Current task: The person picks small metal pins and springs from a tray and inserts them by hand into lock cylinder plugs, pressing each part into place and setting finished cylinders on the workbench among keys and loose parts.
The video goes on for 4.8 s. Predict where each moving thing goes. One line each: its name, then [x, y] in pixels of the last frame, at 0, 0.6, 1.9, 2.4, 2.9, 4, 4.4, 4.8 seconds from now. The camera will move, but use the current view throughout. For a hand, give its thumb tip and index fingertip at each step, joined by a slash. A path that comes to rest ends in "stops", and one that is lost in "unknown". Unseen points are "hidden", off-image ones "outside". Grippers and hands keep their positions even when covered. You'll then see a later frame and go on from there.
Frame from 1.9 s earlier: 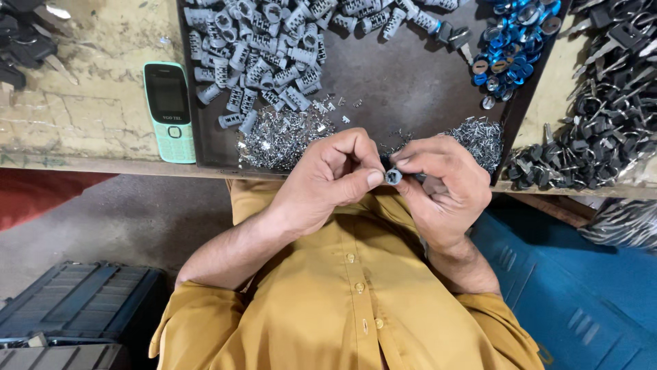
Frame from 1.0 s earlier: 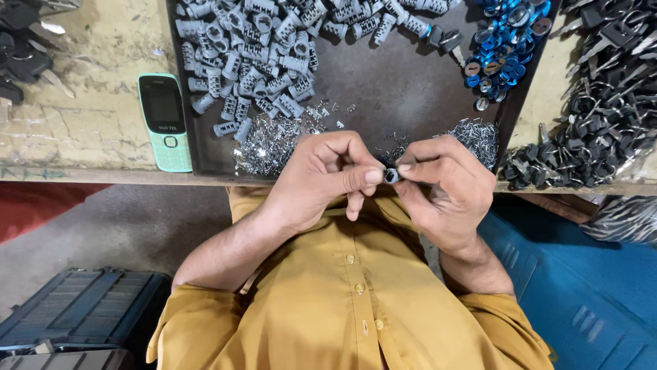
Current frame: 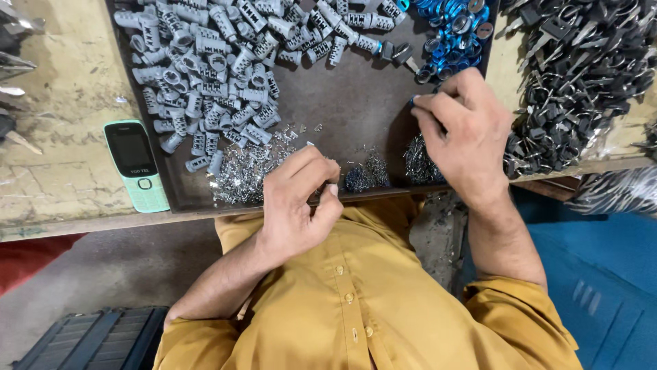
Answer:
grey lock cylinder plug: [331, 182] hidden [358, 192] [338, 190] [336, 168] [348, 211] hidden hidden
blue lock cap: [414, 102] [419, 98] [365, 182] [344, 189] [345, 168] [354, 215] hidden hidden
pair of black-headed keys: [397, 53] [397, 53] [397, 53] [397, 53] [397, 53] [369, 207] hidden hidden
grey lock plug with blue cap: [369, 44] [369, 44] [369, 44] [369, 44] [369, 44] [355, 190] hidden hidden
left hand: [331, 186]/[333, 179] [351, 193]/[348, 187] [360, 201]/[349, 195] [348, 193]/[332, 146] [345, 175]/[345, 164] [336, 207]/[343, 195] [314, 197]/[288, 165] [272, 173]/[264, 166]
right hand: [418, 111]/[424, 104] [422, 116]/[431, 105] [373, 193]/[372, 175] [353, 236]/[356, 185] [356, 189]/[368, 145] [369, 207]/[368, 196] [443, 125]/[436, 116] [314, 138]/[305, 131]

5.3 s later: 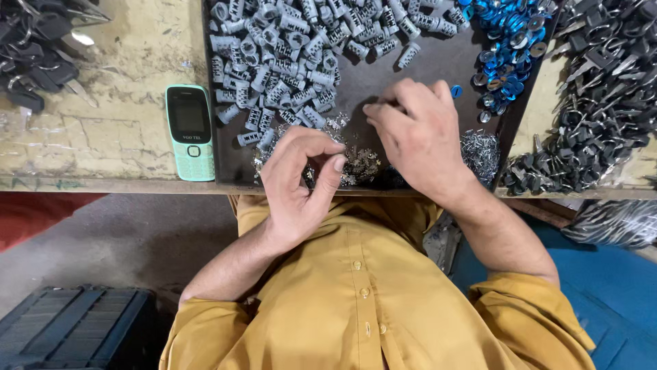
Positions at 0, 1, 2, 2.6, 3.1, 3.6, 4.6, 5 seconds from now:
thin metal pin: hidden hidden hidden hidden hidden hidden [495, 164] [470, 174]
left hand: [341, 158]/[335, 148] [383, 196]/[380, 194] [380, 189]/[373, 188] [401, 188]/[395, 187] [416, 189]/[412, 190] [416, 184]/[411, 187] [402, 185]/[398, 184] [418, 195]/[412, 196]
right hand: [371, 122]/[370, 111] [413, 173]/[427, 158] [446, 138]/[454, 129] [440, 169]/[445, 167] [425, 188]/[440, 184] [428, 185]/[432, 179] [503, 170]/[505, 159] [501, 187]/[500, 185]

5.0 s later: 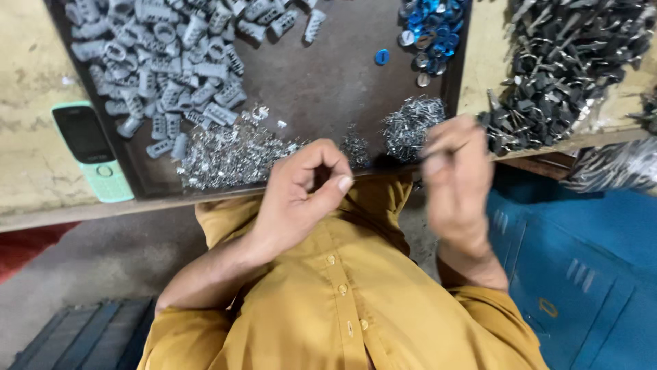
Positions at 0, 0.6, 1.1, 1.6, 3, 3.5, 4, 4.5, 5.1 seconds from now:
grey lock cylinder plug: hidden hidden hidden [222, 57] [343, 179] [343, 187] [328, 162] [329, 181] [330, 203]
blue lock cap: [382, 57] [382, 57] [382, 57] [382, 57] [382, 57] [382, 57] [382, 57] [344, 139] [333, 142]
thin metal pin: [405, 145] [352, 173] hidden hidden hidden hidden hidden hidden hidden
left hand: [346, 179]/[340, 181] [342, 171]/[345, 172] [333, 170]/[327, 171] [264, 158]/[258, 162] [331, 184]/[313, 185] [337, 185]/[318, 185] [324, 171]/[320, 163] [319, 172]/[311, 158] [330, 188]/[329, 171]
right hand: [434, 156]/[435, 154] [349, 173]/[365, 170] [343, 169]/[356, 161] [223, 59]/[198, 42] [346, 168]/[350, 164] [344, 186]/[350, 177] [332, 162]/[343, 152] [355, 140]/[351, 128] [323, 204]/[330, 173]

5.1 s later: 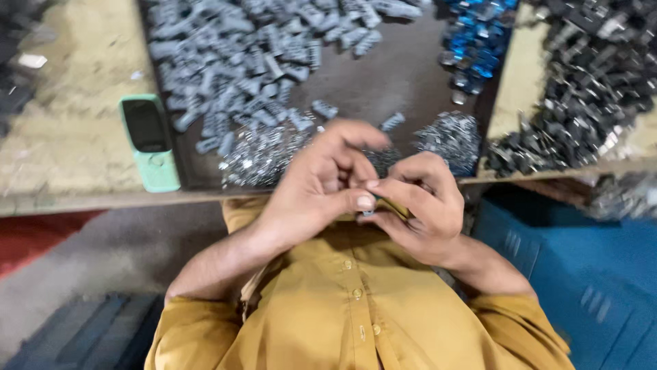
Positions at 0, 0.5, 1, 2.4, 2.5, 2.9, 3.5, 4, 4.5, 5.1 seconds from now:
grey lock cylinder plug: [366, 209] [352, 157] [362, 167] [376, 63] stops
blue lock cap: [373, 151] [365, 153] [374, 167] hidden hidden [373, 61] hidden hidden hidden hidden
pair of black-headed keys: hidden [553, 52] [472, 170] [407, 59] stops
left hand: [369, 193]/[370, 178] [370, 155]/[365, 141] [373, 170]/[379, 155] [292, 143]/[280, 125] [281, 144]/[272, 130] [275, 146]/[269, 135] [328, 203]/[329, 196] [339, 192]/[335, 187] [326, 181]/[317, 177] [365, 183]/[358, 182]
right hand: [359, 209]/[372, 179] [541, 72]/[543, 52] [476, 173]/[478, 150] [387, 92]/[391, 66] [353, 121]/[352, 93] [331, 109]/[320, 92] [343, 196]/[340, 193] [397, 149]/[402, 135] [384, 141]/[381, 131] [374, 183]/[383, 176]

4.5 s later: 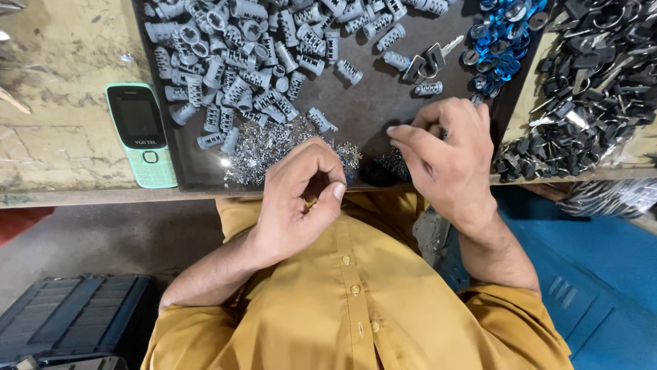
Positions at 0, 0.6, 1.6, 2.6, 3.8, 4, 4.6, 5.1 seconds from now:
grey lock cylinder plug: [429, 88] [429, 88] [429, 88] [429, 88] [429, 88] [429, 89] [408, 183] [408, 191]
left hand: [340, 187]/[331, 182] [380, 190]/[374, 188] [381, 184]/[377, 185] [400, 189]/[397, 192] [384, 188]/[379, 189] [376, 183]/[369, 185] [396, 192]/[390, 191] [393, 197]/[382, 197]
right hand: [397, 143]/[397, 134] [390, 191]/[400, 184] [408, 175]/[414, 160] [408, 197]/[422, 192] [422, 162]/[429, 160] [443, 100]/[451, 81] [413, 186]/[426, 170] [415, 188]/[409, 175]

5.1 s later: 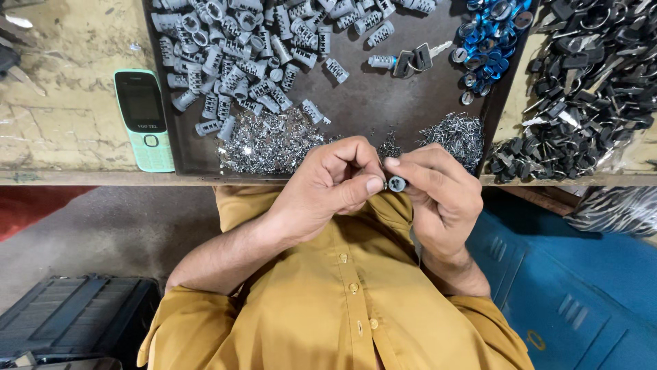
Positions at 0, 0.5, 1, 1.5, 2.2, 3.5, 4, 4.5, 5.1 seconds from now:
grey lock cylinder plug: [380, 62] [380, 62] [380, 62] [380, 62] [380, 62] [380, 62] [393, 130] hidden hidden
blue lock cap: [393, 63] [393, 63] [393, 63] [393, 63] [393, 63] [393, 63] [395, 119] hidden hidden
pair of black-headed keys: [414, 62] [414, 62] [414, 62] [414, 62] [414, 62] [414, 62] [416, 137] [371, 192] hidden
grey lock cylinder plug: [396, 183] [385, 188] [379, 175] [378, 175] [377, 176] [345, 160] [332, 148] [363, 190] hidden
blue lock cap: hidden hidden hidden hidden [386, 174] [351, 162] [339, 148] hidden hidden
left hand: [376, 183]/[367, 184] [376, 190]/[358, 185] [374, 192]/[378, 179] [348, 175]/[349, 168] [374, 189]/[373, 183] [348, 166]/[348, 158] [336, 156]/[340, 138] [344, 183]/[359, 170] [272, 140]/[258, 124]
right hand: [402, 178]/[393, 162] [395, 182]/[387, 166] [384, 185]/[390, 168] [468, 111]/[471, 101] [391, 183]/[397, 167] [404, 141]/[427, 81] [413, 136]/[427, 125] [376, 192]/[377, 183] [352, 129]/[352, 119]

